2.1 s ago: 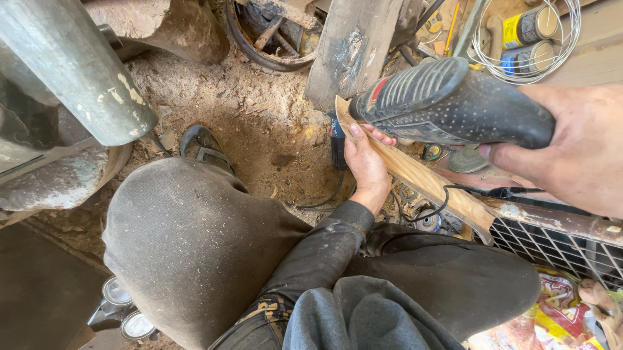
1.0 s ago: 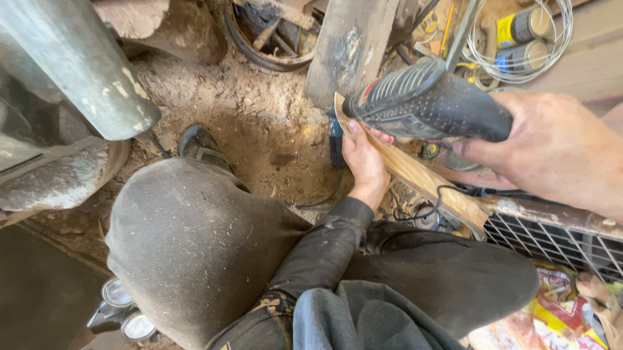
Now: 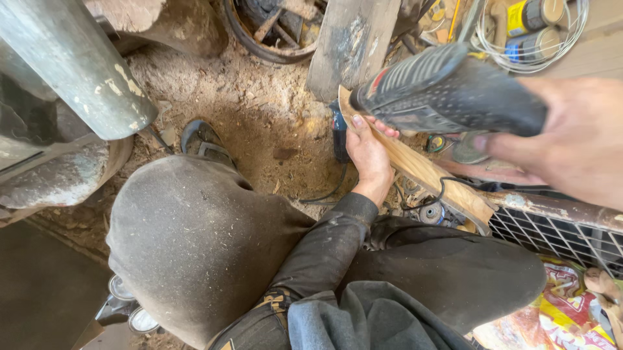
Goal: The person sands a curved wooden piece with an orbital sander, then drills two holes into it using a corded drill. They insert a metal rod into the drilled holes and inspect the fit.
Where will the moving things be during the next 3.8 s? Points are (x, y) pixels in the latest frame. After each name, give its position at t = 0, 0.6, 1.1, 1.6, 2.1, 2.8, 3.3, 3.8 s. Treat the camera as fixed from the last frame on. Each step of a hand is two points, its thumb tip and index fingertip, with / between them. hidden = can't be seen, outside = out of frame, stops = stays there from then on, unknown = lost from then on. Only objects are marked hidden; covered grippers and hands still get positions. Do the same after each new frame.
gray corded drill: (438, 92) (448, 87) (448, 89) (430, 94) (495, 70) outside outside outside
curved hollowed wooden sheath half: (416, 167) (415, 166) (413, 166) (414, 166) (413, 167) outside (228, 79) hidden
right hand: (484, 149)/(484, 125) (482, 144)/(481, 122) (480, 142)/(481, 129) (458, 144)/(457, 132) (549, 133)/(540, 129) outside outside (388, 108)/(359, 94)

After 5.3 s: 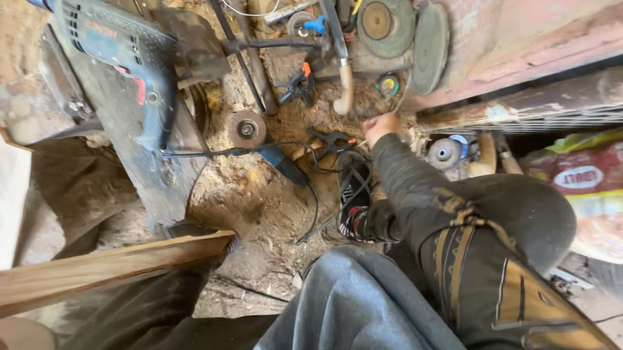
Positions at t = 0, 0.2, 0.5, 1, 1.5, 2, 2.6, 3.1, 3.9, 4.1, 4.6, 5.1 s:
curved hollowed wooden sheath half: hidden hidden (84, 265) (53, 297) (173, 257) (176, 263) (216, 251) (211, 250) (194, 261) (199, 259) (188, 256) (164, 244)
short bent metal wire rod: (399, 104) (364, 140) (389, 151) (295, 139) (183, 145) (183, 221) (218, 210) (202, 218) (204, 237) (215, 239) (213, 235) (143, 234)
right hand: (388, 115)/(381, 113) (377, 110)/(374, 111) (374, 150)/(371, 150) (296, 150)/(302, 146) (203, 183)/(190, 177) (211, 229)/(207, 219) (242, 209)/(245, 203) (214, 228)/(207, 223) outside outside outside (189, 233)/(180, 248)

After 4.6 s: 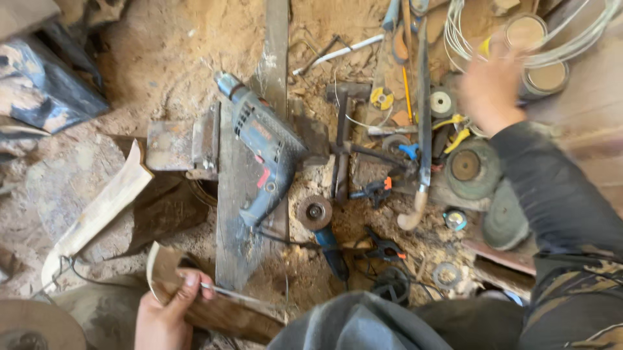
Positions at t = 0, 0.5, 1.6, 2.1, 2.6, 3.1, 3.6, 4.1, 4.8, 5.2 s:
curved hollowed wooden sheath half: (219, 311) (221, 314) (230, 244) (194, 206) (201, 182) (151, 215) (226, 261) outside (144, 201) (151, 234)
pale striped wooden sheath half: (99, 212) (99, 212) (99, 212) (99, 212) (99, 212) (30, 181) (200, 217) (215, 231) (139, 248) (158, 266)
short bent metal wire rod: (248, 299) (223, 316) (308, 275) (339, 279) (333, 267) (330, 265) (294, 215) (276, 229) (249, 249) (245, 258)
coil of silver wire: (531, 21) (484, 27) stops
left hand: (194, 278)/(203, 283) (156, 264)/(180, 264) (124, 186)/(142, 191) (101, 192)/(123, 194) (133, 160)/(114, 167) (59, 153)/(28, 153) (242, 270)/(225, 246) outside (75, 170)/(135, 139) (28, 188)/(124, 147)
right hand: (458, 75)/(472, 57) (261, 336)/(240, 336) (326, 287)/(320, 291) (350, 291)/(341, 294) (343, 282)/(335, 285) (332, 290)/(320, 251) (287, 245)/(275, 233) (278, 297)/(277, 259) (225, 336)/(243, 253) (246, 314)/(248, 286)

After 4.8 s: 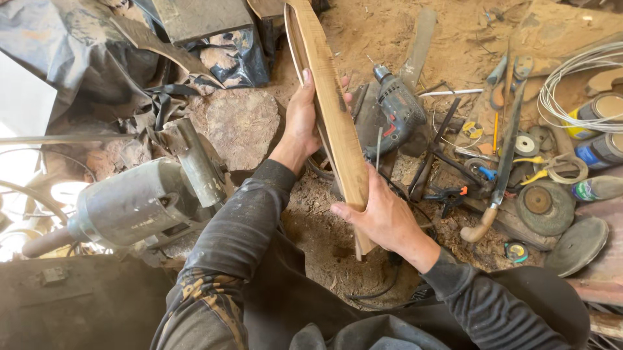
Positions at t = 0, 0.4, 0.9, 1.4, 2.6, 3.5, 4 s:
curved hollowed wooden sheath half: (317, 112) (315, 131) (313, 141) (365, 160) (322, 152) (334, 149) (334, 151)
pale striped wooden sheath half: (333, 117) (343, 126) (325, 138) (342, 139) (329, 147) (340, 147) (340, 147)
short bent metal wire rod: (378, 156) (372, 161) (366, 168) (387, 205) (328, 226) (334, 248) (315, 254)
left hand: (304, 74)/(331, 74) (292, 68)/(326, 75) (272, 62)/(315, 59) (352, 120)/(316, 109) (317, 98)/(328, 110) (344, 106)/(321, 79) (338, 100)/(328, 79)
right hand: (340, 208)/(366, 164) (366, 191)/(358, 190) (360, 192)/(354, 193) (395, 168)/(354, 175) (347, 214)/(330, 214) (365, 180)/(335, 176) (351, 182)/(331, 177)

